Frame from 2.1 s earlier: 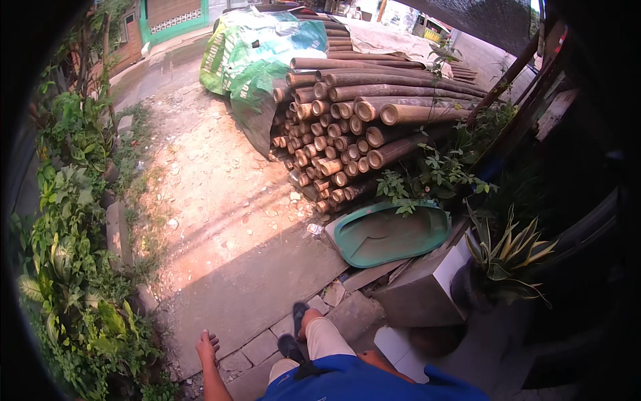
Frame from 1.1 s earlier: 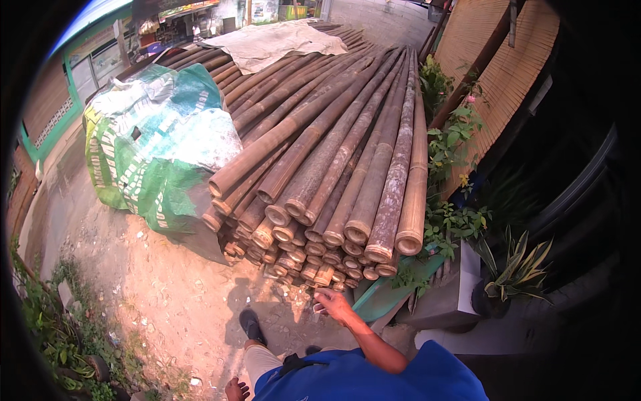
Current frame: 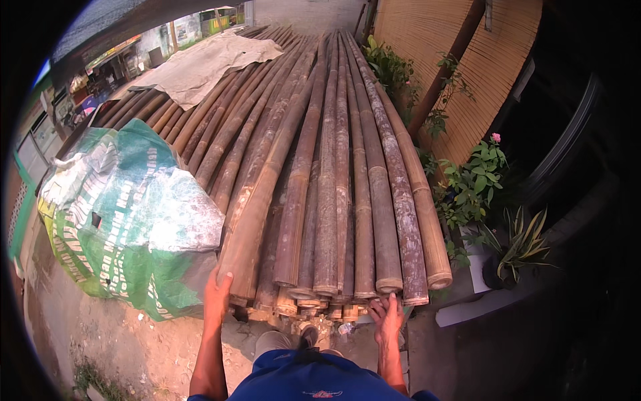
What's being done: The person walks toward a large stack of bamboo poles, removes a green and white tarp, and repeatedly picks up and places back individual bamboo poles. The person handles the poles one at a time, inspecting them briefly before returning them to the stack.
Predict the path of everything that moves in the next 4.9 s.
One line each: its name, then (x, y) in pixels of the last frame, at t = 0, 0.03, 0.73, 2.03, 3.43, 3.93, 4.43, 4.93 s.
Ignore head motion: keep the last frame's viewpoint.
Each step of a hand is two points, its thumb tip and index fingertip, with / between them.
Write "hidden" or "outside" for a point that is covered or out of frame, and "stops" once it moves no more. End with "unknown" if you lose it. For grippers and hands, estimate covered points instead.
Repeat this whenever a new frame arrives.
green and white printed tarp: (130, 216) (130, 216) (130, 216) (130, 216) (130, 216) (94, 199) (105, 196) (124, 209)
light brown bamboo pole: (268, 175) (271, 175) (270, 160) (261, 180) hidden hidden hidden hidden
left hand: (228, 272)/(220, 265) (229, 274)/(220, 266) (233, 275)/(224, 264) (208, 293)/(198, 285) (71, 340)/(76, 342) (56, 301)/(61, 303) (38, 260)/(40, 261) (49, 218)/(50, 205)
right hand: (394, 293)/(390, 293) (395, 294)/(389, 295) (399, 285)/(400, 288) (307, 336)/(312, 335) (61, 255)/(66, 250) (46, 223)/(48, 210) (55, 214)/(57, 213) (75, 209)/(80, 209)

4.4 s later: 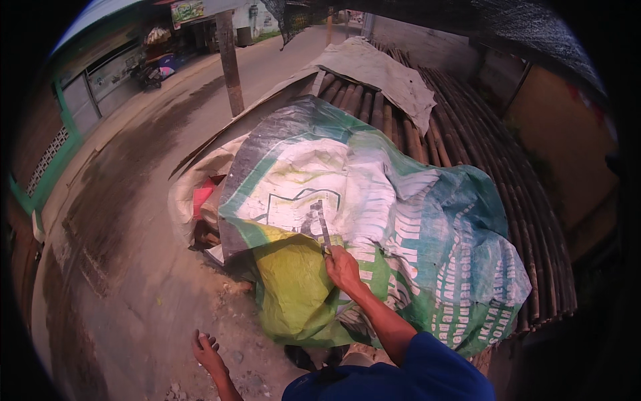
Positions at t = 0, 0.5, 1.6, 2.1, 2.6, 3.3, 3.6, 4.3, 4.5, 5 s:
green and white printed tarp: (366, 226) (395, 250) (429, 258) (429, 257) (432, 257) (426, 255) (431, 252) (433, 254) (433, 251) (436, 249)
thick orange-tan bamboo pole with gray patch: hidden (274, 177) (274, 177) (274, 177) (274, 177) (274, 177) (274, 177) (274, 177) (289, 156) (307, 149)
left hand: (201, 334)/(197, 329) (376, 279)/(352, 243) (373, 287)/(353, 261) (352, 276)/(347, 264) (280, 255)/(262, 241) (249, 240)/(230, 230) (252, 245)/(233, 231) (255, 237)/(235, 222) (252, 224)/(240, 225) (280, 218)/(274, 225)
right hand: (329, 256)/(331, 254) (500, 281)/(497, 279) (465, 290)/(481, 287) (388, 279)/(405, 273) (393, 283)/(406, 281) (385, 279)/(401, 274) (376, 285)/(392, 277) (371, 289)/(384, 283) (370, 285)/(381, 279) (367, 280)/(380, 273)

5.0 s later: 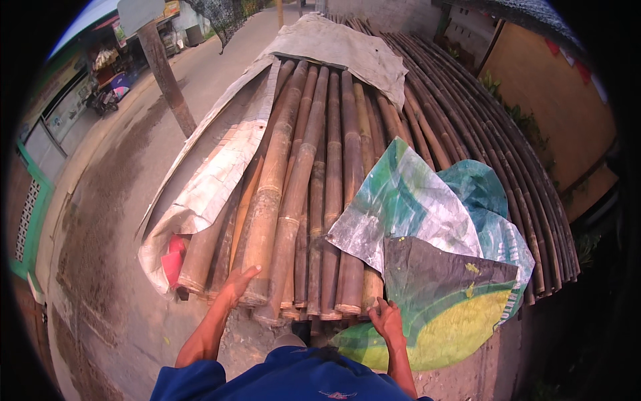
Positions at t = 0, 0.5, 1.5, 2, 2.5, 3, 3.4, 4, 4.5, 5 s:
white tarp with red underside: (208, 175) (208, 175) (208, 175) (208, 175) (208, 175) (208, 175) (208, 175) (208, 175) (211, 175) (200, 159)
thick orange-tan bamboo pole with gray patch: (274, 170) (292, 174) (309, 177) (331, 170) (336, 178) (329, 186) (328, 185) (328, 186) (325, 183) (325, 189)
thick brown bamboo pole: (203, 248) (203, 248) (203, 248) (203, 248) (203, 248) (203, 248) (200, 253) (237, 228) (255, 176) (255, 176)
left hand: (261, 268)/(257, 269) (275, 268)/(278, 268) (308, 249)/(303, 250) (332, 242)/(330, 246) (342, 252)/(324, 248) (245, 269)/(228, 265) (183, 272)/(184, 278) (225, 281)/(214, 282) (214, 260)/(205, 253) (176, 184)/(163, 164)
right hand: (369, 308)/(381, 296) (299, 270)/(296, 266) (316, 270)/(303, 272) (339, 269)/(321, 273) (340, 278)/(322, 282) (332, 284)/(326, 279) (340, 281)/(332, 279) (343, 276)/(333, 279) (339, 276)/(331, 277) (332, 278)/(328, 274)

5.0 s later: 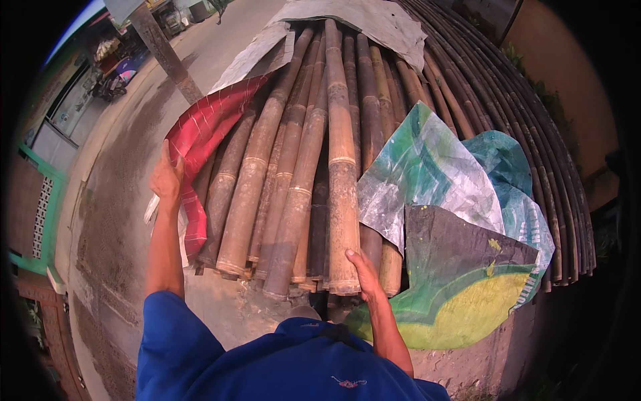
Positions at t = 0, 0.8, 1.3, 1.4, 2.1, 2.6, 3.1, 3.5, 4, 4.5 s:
green and white printed tarp: (456, 226) (456, 226) (456, 226) (456, 226) (456, 226) (458, 236) (452, 229) (459, 229) (474, 222) (533, 215)
white tarp with red underside: (210, 130) (185, 120) (201, 123) (217, 126) (240, 129) stops
left hand: (183, 160)/(168, 141) (129, 159)/(130, 159) (148, 161)/(142, 162) (163, 162)/(150, 160) (340, 248)/(324, 232) (333, 247)/(308, 228) (340, 257)/(315, 234) (411, 272)/(397, 241) (448, 248)/(426, 230) (510, 234)/(502, 207)
right hand: (350, 251)/(346, 246) (343, 252)/(340, 246) (339, 251)/(336, 245) (339, 251)/(335, 245) (405, 281)/(425, 270) (424, 291)/(444, 290) (468, 313)/(468, 330) (461, 320)/(456, 332) (516, 295)/(515, 291) (601, 257)/(600, 255)

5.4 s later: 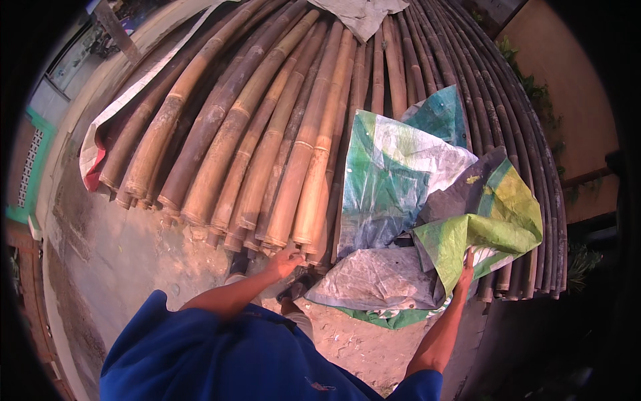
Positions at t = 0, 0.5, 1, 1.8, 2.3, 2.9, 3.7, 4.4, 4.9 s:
thick yellow-green bamboo pole: (240, 112) (240, 112) (235, 108) (255, 109) (255, 109) (254, 108) (281, 106) (291, 102) (277, 109)
left hand: (304, 257)/(298, 251) (218, 232)/(216, 237) (214, 237)/(215, 243) (186, 274)/(190, 278) (249, 247)/(239, 236) (199, 224)/(203, 226) (233, 226)/(226, 214) (244, 245)/(230, 211) (204, 239)/(187, 220)
right hand: (462, 256)/(470, 249) (490, 330)/(487, 325) (285, 210)/(306, 200) (260, 202)/(271, 216) (267, 202)/(269, 217) (243, 209)/(263, 210) (253, 204)/(252, 206) (240, 206)/(277, 193) (221, 208)/(252, 186)

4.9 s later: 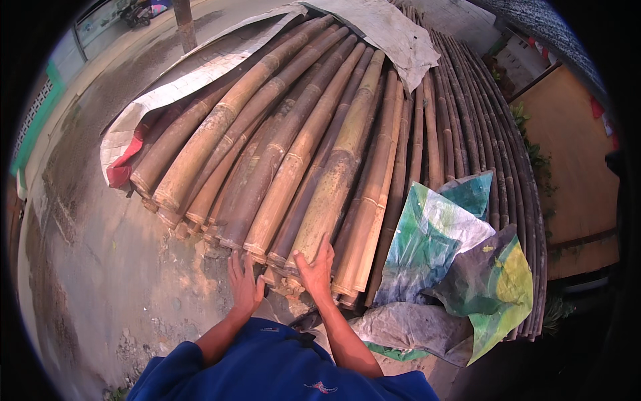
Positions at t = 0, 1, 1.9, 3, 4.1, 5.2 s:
thick orange-tan bamboo pole with gray patch: (228, 105) (228, 105) (228, 105) (228, 105) (253, 92) (263, 100)
dark purplish bamboo pole: (275, 150) (275, 150) (284, 131) (286, 104) stops
left hand: (261, 276)/(243, 253) (294, 268)/(278, 250) (224, 223)/(226, 221) (194, 197)/(176, 169) (195, 189)/(191, 188) (214, 192)/(207, 191)
right hand: (296, 253)/(329, 236) (313, 255)/(344, 239) (301, 254)/(332, 244) (303, 253)/(329, 243) (302, 246)/(331, 237) (305, 238)/(335, 230)

